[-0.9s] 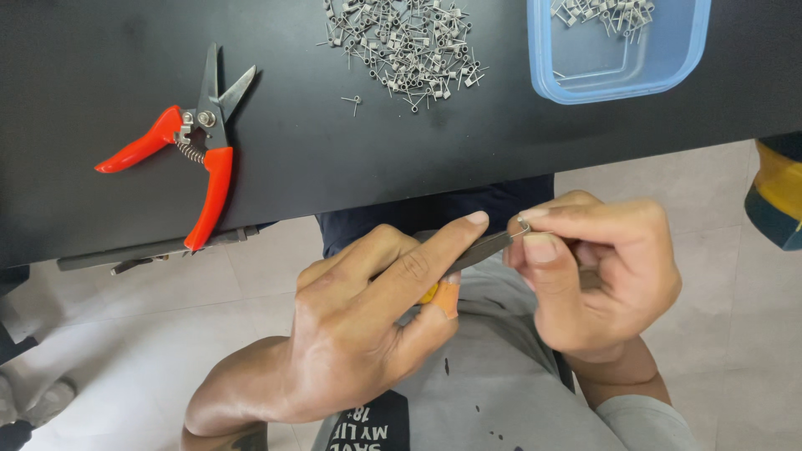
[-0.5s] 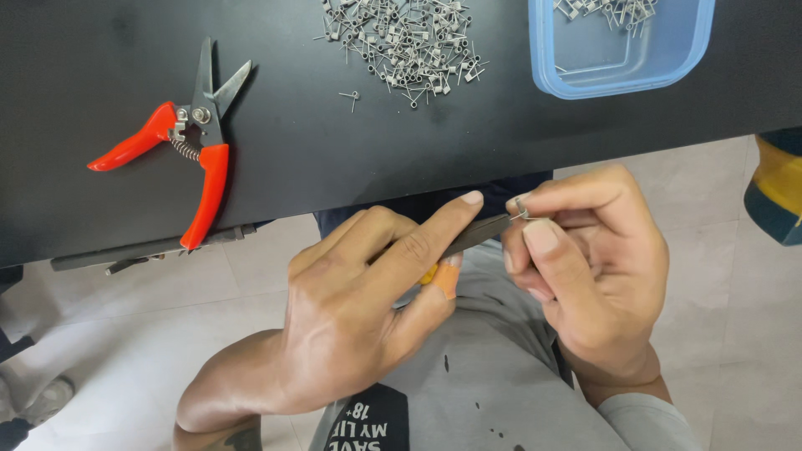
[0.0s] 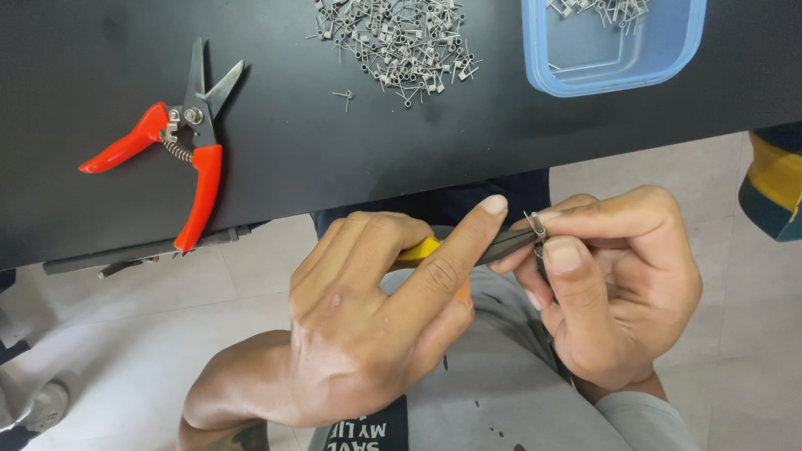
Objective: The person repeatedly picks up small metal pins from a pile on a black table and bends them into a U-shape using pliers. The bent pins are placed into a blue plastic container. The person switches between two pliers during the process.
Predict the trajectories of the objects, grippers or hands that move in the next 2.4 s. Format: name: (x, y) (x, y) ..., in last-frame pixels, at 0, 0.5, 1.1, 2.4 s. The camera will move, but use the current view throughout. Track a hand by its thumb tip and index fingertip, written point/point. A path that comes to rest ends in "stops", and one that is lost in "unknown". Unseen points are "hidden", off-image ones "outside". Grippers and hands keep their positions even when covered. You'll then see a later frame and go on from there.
yellow-handled pliers: (459, 252) (452, 271) (446, 261) (420, 243)
small metal spring pin: (536, 225) (547, 244) (550, 244) (487, 167)
left hand: (441, 241)/(490, 208) (426, 254)/(484, 230) (394, 247)/(477, 219) (407, 220)/(449, 187)
right hand: (557, 242)/(562, 229) (562, 228)/(544, 247) (575, 235)/(573, 234) (497, 191)/(493, 168)

